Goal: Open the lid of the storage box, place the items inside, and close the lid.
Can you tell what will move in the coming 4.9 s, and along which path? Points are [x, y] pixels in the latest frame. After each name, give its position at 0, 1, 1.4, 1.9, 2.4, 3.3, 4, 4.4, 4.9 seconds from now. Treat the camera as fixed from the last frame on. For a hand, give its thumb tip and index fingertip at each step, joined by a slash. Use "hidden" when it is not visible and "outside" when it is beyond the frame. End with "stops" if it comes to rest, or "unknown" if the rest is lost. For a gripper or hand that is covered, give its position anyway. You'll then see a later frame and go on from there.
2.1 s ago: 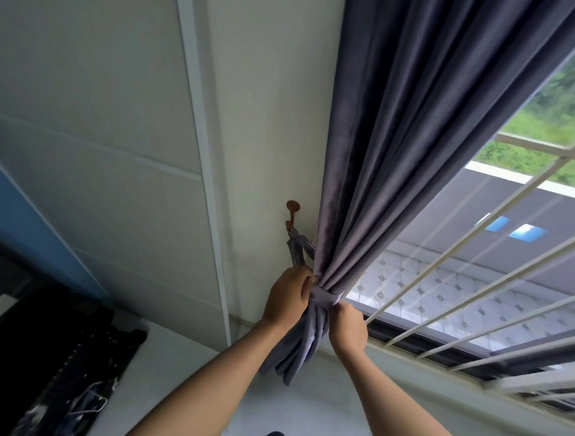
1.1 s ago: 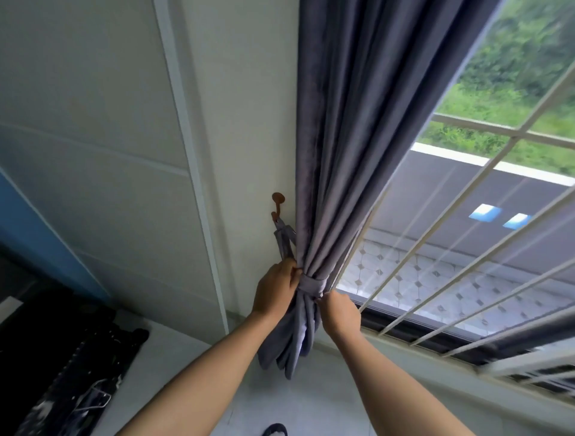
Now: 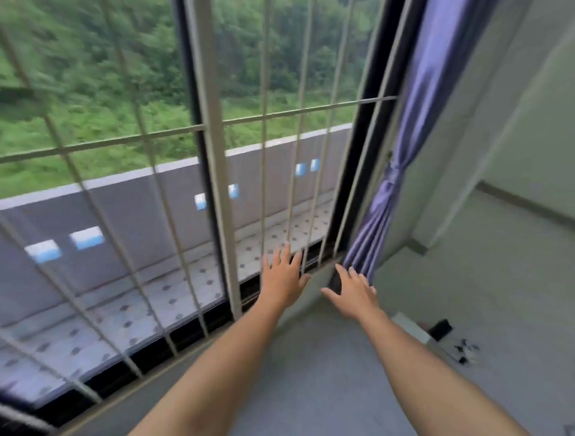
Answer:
white box lid: [411, 328] [411, 328] [411, 328] [411, 328] [402, 341] [411, 343] [388, 371] [381, 412] [385, 413]
left hand: [307, 272]/[296, 248] [420, 253]/[409, 250] [442, 303]/[422, 299] [415, 346]/[400, 340] [390, 345]/[381, 340] [391, 343]/[378, 343] [362, 384]/[354, 385] [363, 430]/outside [365, 431]/outside
right hand: [322, 287]/[339, 263] [463, 262]/[464, 258] [476, 290]/[469, 284] [437, 327]/[431, 318] [412, 328]/[409, 317] [416, 331]/[412, 321] [389, 353]/[381, 343] [382, 392]/[370, 384] [386, 394]/[373, 384]

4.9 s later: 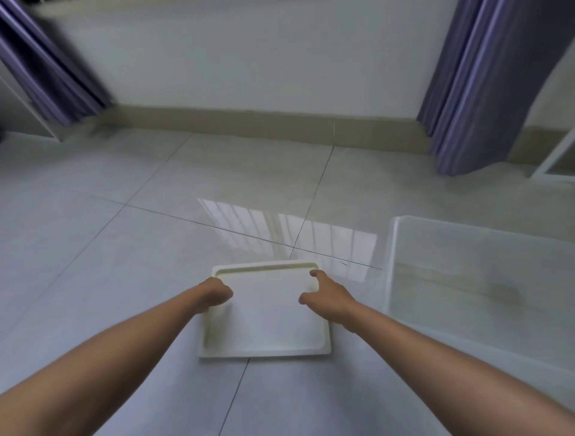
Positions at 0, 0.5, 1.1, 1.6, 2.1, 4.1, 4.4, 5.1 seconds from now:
white box lid: [265, 309] [327, 338] stops
black rectangular case: outside outside outside outside outside [466, 299] [462, 298] [480, 306]
lavender gadget with black cord: hidden hidden outside outside outside [528, 305] [526, 303] [525, 300]
left hand: [227, 293]/[216, 291] [331, 241]/[328, 216] outside outside outside [464, 314]/[448, 303] [462, 312]/[446, 298] [463, 313]/[453, 295]
right hand: [303, 295]/[311, 269] [346, 268]/[339, 244] outside outside outside [533, 329]/[519, 307] [530, 331]/[518, 306] [520, 325]/[513, 309]

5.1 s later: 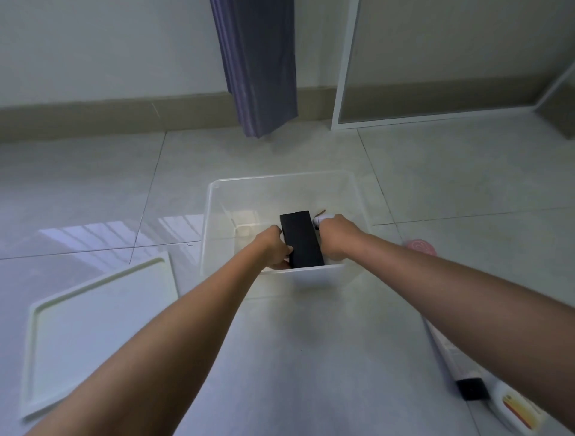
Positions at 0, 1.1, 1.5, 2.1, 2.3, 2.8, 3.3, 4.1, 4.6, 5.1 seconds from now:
beige tube with black cap: [457, 362] [457, 362] [459, 354] [400, 208] [272, 181] [254, 241] [247, 248] stops
white bottle with red cap: [516, 406] [516, 406] [516, 395] [465, 222] [362, 183] [285, 229] [289, 233] [269, 242] [274, 246] [269, 246]
left hand: [290, 251]/[284, 239] [424, 254]/[443, 251] [450, 356]/[484, 351] [401, 226]/[388, 186] [281, 187]/[269, 180] [255, 247]/[237, 233] [242, 249]/[252, 239] [205, 209]/[208, 180] stops
right hand: [324, 244]/[322, 234] [469, 269]/[472, 253] [491, 372]/[550, 354] [448, 228]/[497, 194] [346, 186]/[370, 162] [266, 231]/[287, 206] [271, 235]/[291, 207] [251, 239]/[271, 232] [256, 242]/[273, 226] [273, 266]/[261, 225]

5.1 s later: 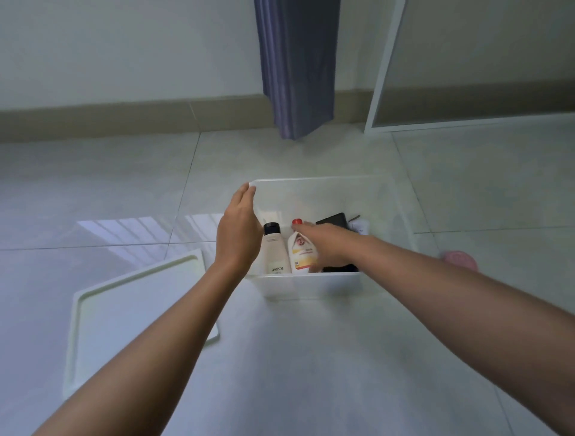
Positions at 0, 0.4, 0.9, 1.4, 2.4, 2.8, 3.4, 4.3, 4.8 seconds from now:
white box lid: [139, 316] [139, 316] [139, 316] [139, 316] [139, 316] [140, 320] [278, 182] [325, 223] [350, 218]
clear plastic storage box: [325, 236] [325, 236] [325, 236] [325, 236] [325, 236] [325, 236] [325, 236] [325, 236] [348, 280]
round pink container: [459, 262] [459, 262] [456, 266] [302, 220] [281, 240] stops
left hand: [243, 212]/[248, 183] [245, 209]/[251, 186] [247, 211]/[253, 189] [244, 208]/[250, 183] [109, 273]/[99, 275] [80, 334]/[61, 342] [196, 190]/[202, 193] [243, 232]/[246, 209] [326, 280]/[291, 198]
right hand: [306, 269]/[295, 227] [439, 204]/[442, 195] [456, 258]/[460, 261] [297, 231]/[297, 211] [181, 317]/[173, 281] [176, 326]/[193, 277] [354, 186]/[369, 151] [403, 241]/[407, 220] [379, 276]/[385, 232]

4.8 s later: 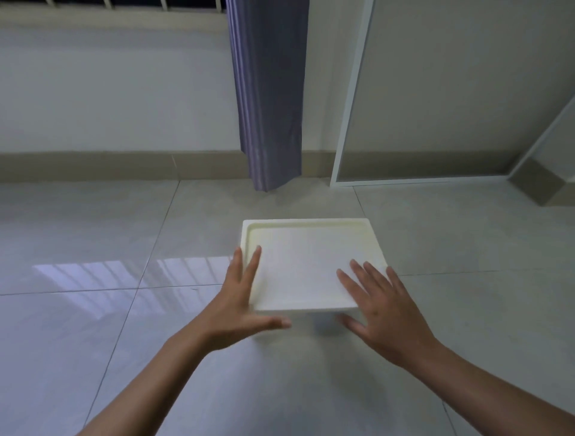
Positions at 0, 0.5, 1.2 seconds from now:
white box lid: [311, 263] [333, 208] [323, 172]
clear plastic storage box: [310, 322] [329, 257] [321, 211]
left hand: [289, 322]/[259, 245] [308, 243]/[299, 214] [295, 201]/[291, 178]
right hand: [338, 318]/[344, 276] [362, 248]/[365, 227] [343, 205]/[349, 187]

